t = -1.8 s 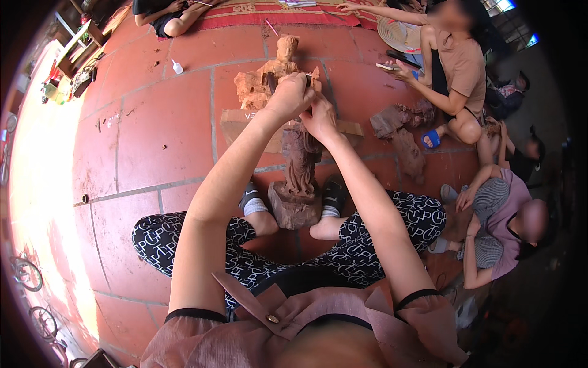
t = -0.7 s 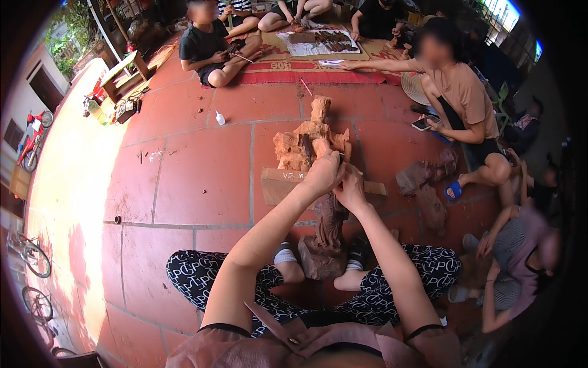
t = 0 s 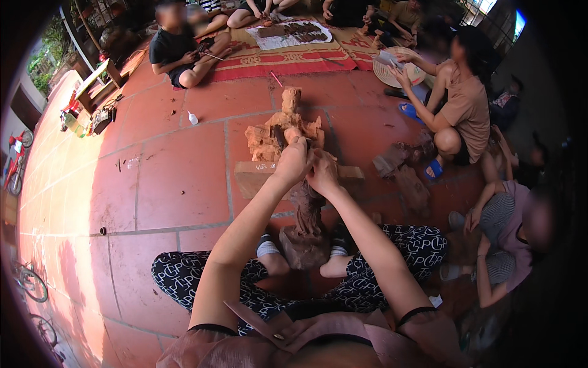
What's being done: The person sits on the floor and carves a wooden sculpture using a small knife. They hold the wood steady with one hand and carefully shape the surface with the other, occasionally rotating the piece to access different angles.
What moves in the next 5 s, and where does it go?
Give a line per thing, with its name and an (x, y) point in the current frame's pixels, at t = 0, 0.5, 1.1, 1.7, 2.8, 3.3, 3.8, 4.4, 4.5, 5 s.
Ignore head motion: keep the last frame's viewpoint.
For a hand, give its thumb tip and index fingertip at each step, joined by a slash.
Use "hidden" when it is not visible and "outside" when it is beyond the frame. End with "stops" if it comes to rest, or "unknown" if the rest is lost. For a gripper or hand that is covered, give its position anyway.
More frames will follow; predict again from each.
flat steel carving knife: (309, 147) (308, 160) (359, 155) (349, 183) (335, 180) (310, 204) (337, 201) (354, 188) (355, 187) (341, 175)
left hand: (310, 151)/(303, 150) (302, 152)/(295, 147) (309, 222)/(292, 199) (305, 239)/(288, 219) (303, 210)/(282, 190) (281, 200)/(281, 200) (300, 204)/(303, 206) (296, 218)/(288, 207) (304, 220)/(291, 203) (310, 224)/(290, 199)
right hand: (309, 166)/(307, 157) (305, 165)/(309, 157) (348, 159)/(349, 161) (344, 186)/(342, 179) (330, 192)/(328, 194) (324, 209)/(324, 207) (329, 199)/(320, 198) (359, 185)/(350, 182) (356, 184)/(350, 180) (326, 178)/(327, 173)

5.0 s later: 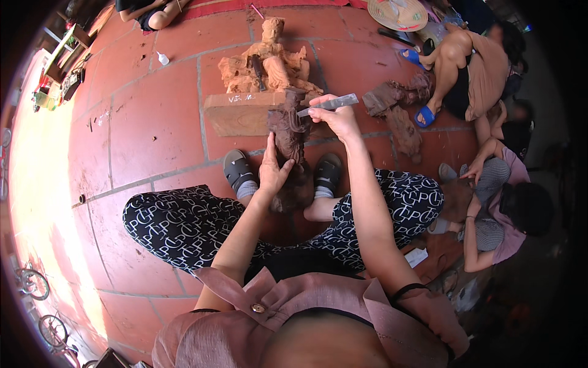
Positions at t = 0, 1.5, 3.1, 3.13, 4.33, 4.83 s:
dark brown wooden statue: (291, 147) (297, 143) (305, 140) (305, 139) (310, 136) (311, 138)
flat steel carving knife: (328, 106) (320, 74) (322, 91) (322, 87) (315, 76) (320, 80)
left hand: (292, 160)/(269, 133) (290, 158)/(265, 135) (321, 89)/(331, 80) (321, 85)/(330, 76) (321, 84)/(318, 72) (321, 92)/(313, 78)
right hand: (311, 108)/(311, 103) (306, 85)/(304, 80) (302, 109)/(300, 86) (302, 108)/(300, 88) (297, 102)/(297, 91) (302, 106)/(302, 93)

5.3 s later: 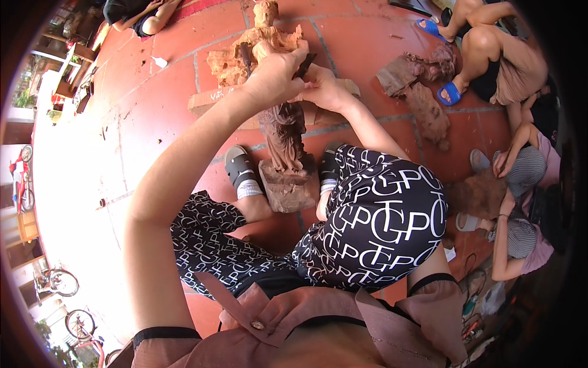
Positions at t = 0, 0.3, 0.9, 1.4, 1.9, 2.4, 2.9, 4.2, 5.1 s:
flat steel carving knife: (303, 67) (300, 67) (299, 62) (299, 65) (302, 61) (313, 71) (311, 70) (274, 74) (289, 70)
left hand: (301, 78)/(298, 64) (302, 79)/(297, 63) (299, 74)/(296, 59) (298, 74)/(295, 63) (299, 74)/(297, 60) (306, 78)/(308, 65) (306, 78)/(311, 58) (275, 79)/(271, 71) (288, 76)/(284, 67)
right hand: (289, 93)/(288, 79) (287, 94)/(286, 77) (286, 92)/(287, 73) (288, 92)/(287, 74) (291, 94)/(288, 71) (297, 99)/(294, 86) (296, 96)/(295, 86) (284, 104)/(285, 94) (288, 99)/(287, 86)

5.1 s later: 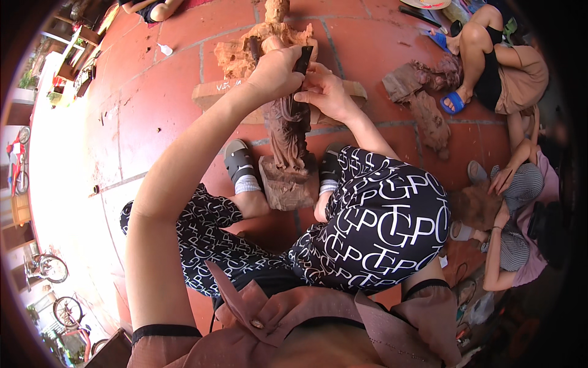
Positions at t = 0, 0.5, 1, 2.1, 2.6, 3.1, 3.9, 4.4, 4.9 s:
flat steel carving knife: (302, 66) (309, 65) (290, 71) (334, 64) (351, 102) (307, 81) (306, 80) (359, 73) (401, 128)
left hand: (300, 73)/(297, 64) (303, 72)/(306, 60) (285, 77)/(289, 64) (278, 58)/(284, 41) (274, 164)/(277, 127) (294, 184)/(277, 146) unknown
right hand: (298, 96)/(298, 83) (295, 93)/(296, 76) (287, 98)/(283, 82) (314, 77)/(313, 70) (328, 102)/(329, 99) (292, 92)/(300, 87) (291, 91)/(296, 85) (336, 73)/(335, 74) (398, 118)/(390, 121)

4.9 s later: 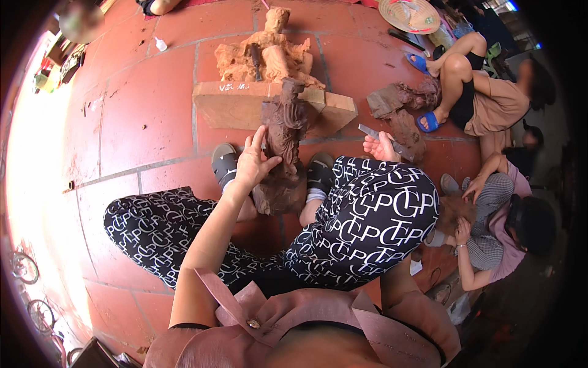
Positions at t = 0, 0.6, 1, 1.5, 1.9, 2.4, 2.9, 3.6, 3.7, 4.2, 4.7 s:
flat steel carving knife: (384, 141) (467, 197) (395, 191) (341, 185) (317, 152) (290, 151) (264, 162) (258, 156) (260, 157) (254, 160) (251, 161)
left hand: (280, 160)/(265, 125) (281, 158)/(282, 143) (289, 160)/(283, 148) (289, 151)/(277, 139) (289, 151)/(274, 138) (273, 158)/(256, 142) (259, 169)/(249, 155) (259, 167)/(260, 151) (260, 165)/(260, 148) (253, 163)/(256, 144) (250, 161)/(258, 147)
right hand: (381, 131)/(374, 134) (471, 188)/(457, 176) (390, 177)/(380, 171) (338, 175)/(324, 170) (305, 141)/(303, 136) (272, 148)/(277, 144) (257, 163)/(260, 150) (268, 162)/(261, 143) (268, 161)/(261, 142) (262, 161)/(257, 140) (261, 158)/(256, 140)

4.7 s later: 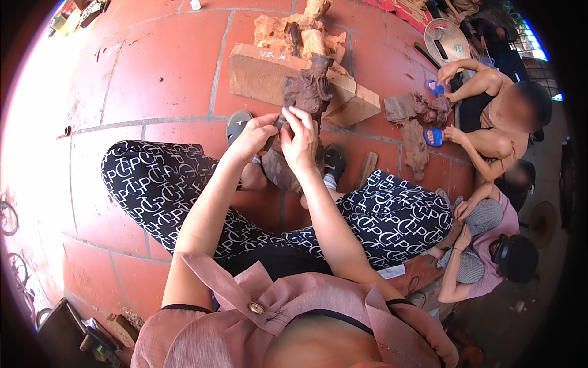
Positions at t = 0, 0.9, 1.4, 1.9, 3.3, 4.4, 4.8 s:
flat steel carving knife: (274, 132) (268, 106) (268, 106) (262, 108) (262, 114) (268, 113) (268, 111)
left hand: (273, 131)/(283, 119) (272, 100)/(278, 93) (274, 102)/(277, 97) (268, 102)/(272, 97) (268, 108)/(272, 104) (273, 107)/(276, 106) (273, 107)/(275, 105)
right hand: (285, 130)/(287, 111) (270, 126)/(287, 103) (267, 132)/(286, 105) (266, 134)/(282, 106) (266, 139)/(280, 110) stops

